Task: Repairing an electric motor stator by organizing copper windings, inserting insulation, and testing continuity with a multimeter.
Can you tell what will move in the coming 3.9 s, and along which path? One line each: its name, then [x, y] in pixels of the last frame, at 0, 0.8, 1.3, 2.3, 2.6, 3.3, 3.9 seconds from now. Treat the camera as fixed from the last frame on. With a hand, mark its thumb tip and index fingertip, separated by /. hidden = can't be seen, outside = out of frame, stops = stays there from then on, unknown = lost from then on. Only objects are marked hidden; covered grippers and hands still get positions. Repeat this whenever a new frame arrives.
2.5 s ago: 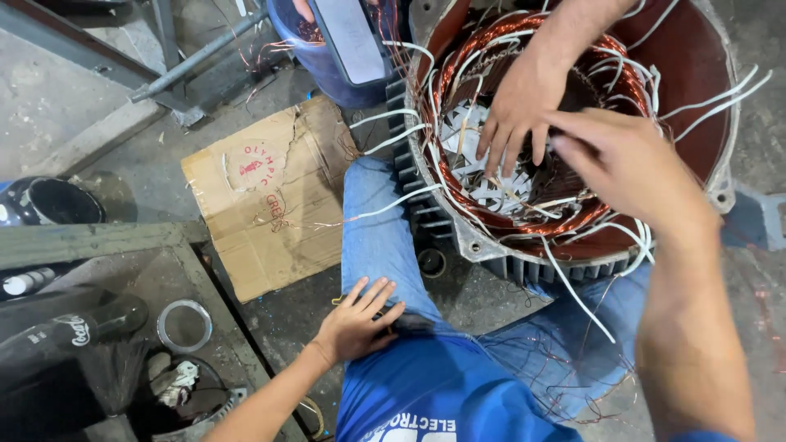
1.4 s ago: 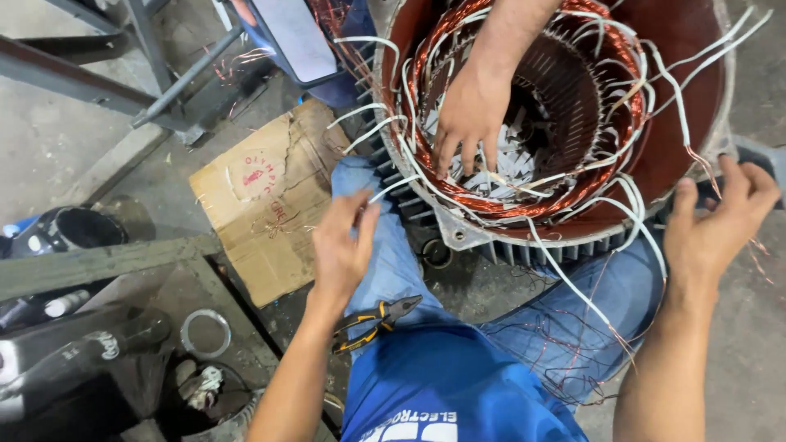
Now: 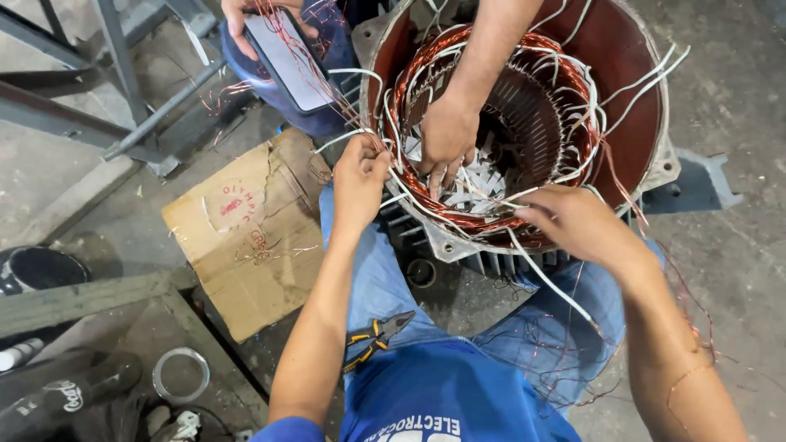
white-sleeved lead wire with long twisted copper end: [604, 138] [631, 165] stops
left hand: [387, 153]/[385, 149] [330, 154]/[313, 106] [287, 107]/[306, 88] [292, 81]/[312, 81] [292, 82]/[313, 82] [284, 95]/[307, 76] [271, 94]/[295, 80]
right hand: [520, 211]/[517, 200] [638, 190]/[681, 164] [639, 191]/[675, 163] [637, 192]/[669, 167] stops

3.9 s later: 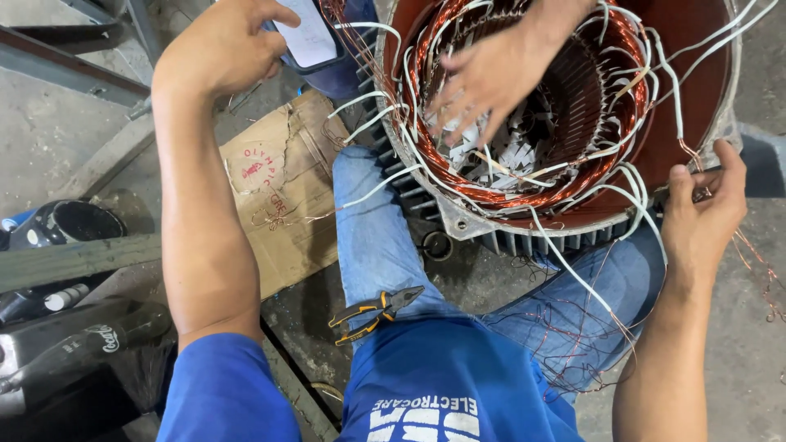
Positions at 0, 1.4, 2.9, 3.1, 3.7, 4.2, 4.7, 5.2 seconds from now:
left hand: [271, 49]/[299, 34] [263, 29]/[296, 23] [257, 18]/[246, 37] [256, 17]/[245, 37] [271, 66]/[306, 44] [294, 67]/[320, 47] [355, 99]/[335, 44] [353, 92]/[329, 42]

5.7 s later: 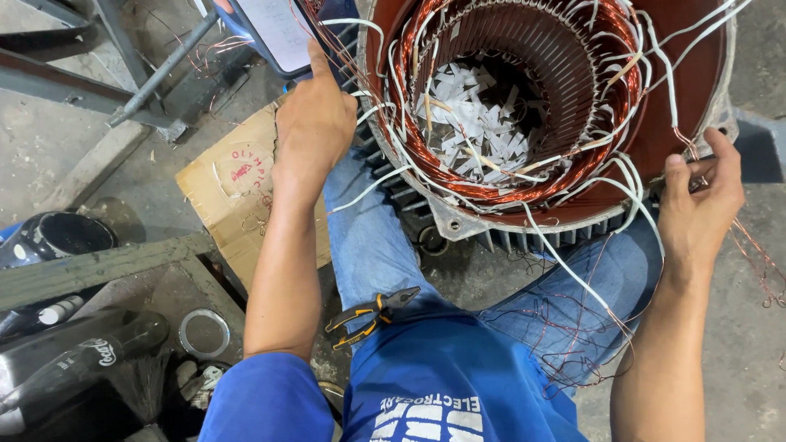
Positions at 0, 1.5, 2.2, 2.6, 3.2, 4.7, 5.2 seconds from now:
white-sleeved lead wire with long twisted copper end: [674, 128] [677, 128] [675, 131] [677, 128] [676, 128] [651, 106] [651, 106]
left hand: [334, 95]/[308, 43] [349, 80]/[298, 32] [359, 80]/[301, 36] [359, 79]/[299, 35] [450, 197]/[430, 202] [463, 214]/[462, 200] [233, 47]/[260, 18]
right hand: [679, 156]/[707, 130] [680, 157]/[710, 131] [680, 157]/[710, 130] [680, 155]/[711, 130] [680, 155]/[709, 130] [675, 215]/[663, 208] [671, 216]/[662, 208]

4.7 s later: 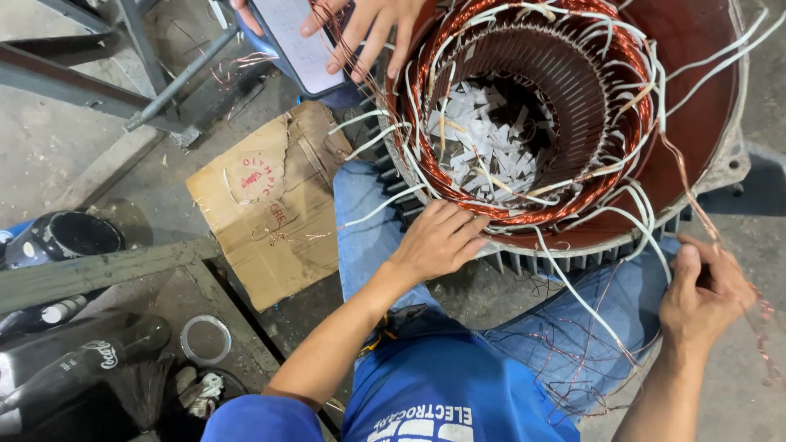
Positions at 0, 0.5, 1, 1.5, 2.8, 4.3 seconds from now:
left hand: [480, 233]/[479, 218] [266, 62]/[292, 35] [282, 48]/[311, 23] [264, 47]/[294, 31] [460, 266]/[433, 260] [456, 266]/[420, 262]

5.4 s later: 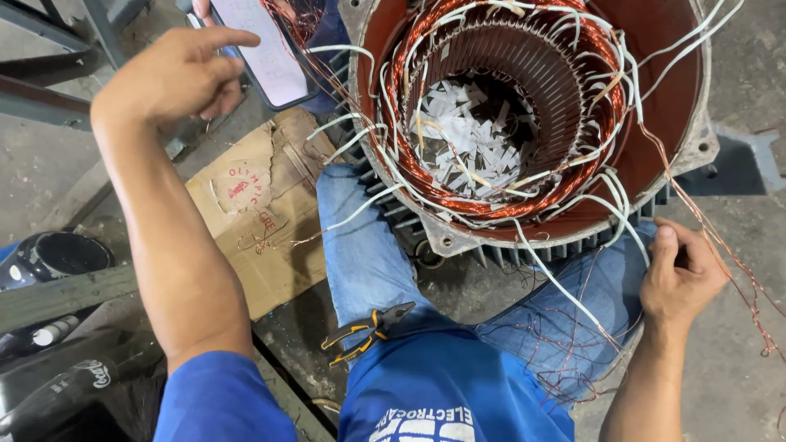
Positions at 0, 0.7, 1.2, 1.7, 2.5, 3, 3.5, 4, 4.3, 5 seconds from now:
left hand: [234, 66]/[258, 45] [238, 47]/[258, 37] [230, 44]/[254, 34] [232, 40]/[256, 36] [232, 39]/[257, 31] [213, 37]/[196, 78] [228, 35]/[240, 47] [217, 52]/[205, 88] [226, 56]/[241, 61] [263, 97]/[264, 49]

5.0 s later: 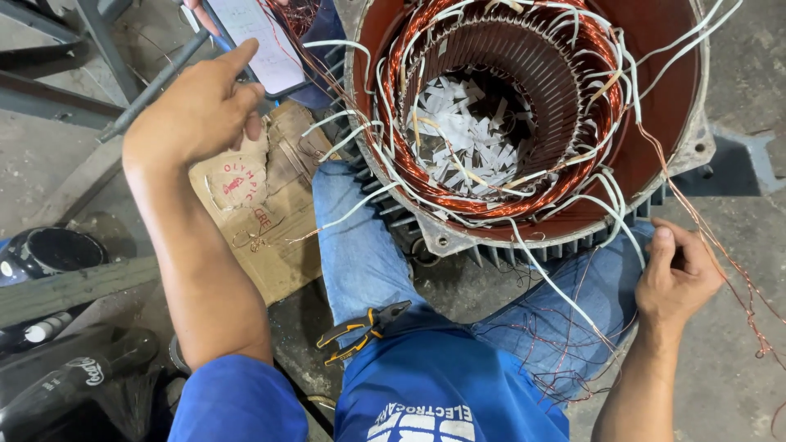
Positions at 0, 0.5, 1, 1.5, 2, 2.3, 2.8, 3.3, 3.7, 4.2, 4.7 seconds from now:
left hand: [256, 92]/[256, 43] [330, 135]/[295, 78] [311, 112]/[272, 68] [299, 119]/[270, 73] [297, 122]/[272, 74] [298, 122]/[271, 75] [300, 121]/[271, 76] [293, 115]/[270, 69] [280, 84]/[258, 30] [276, 84]/[256, 33] [267, 41]/[240, 10]

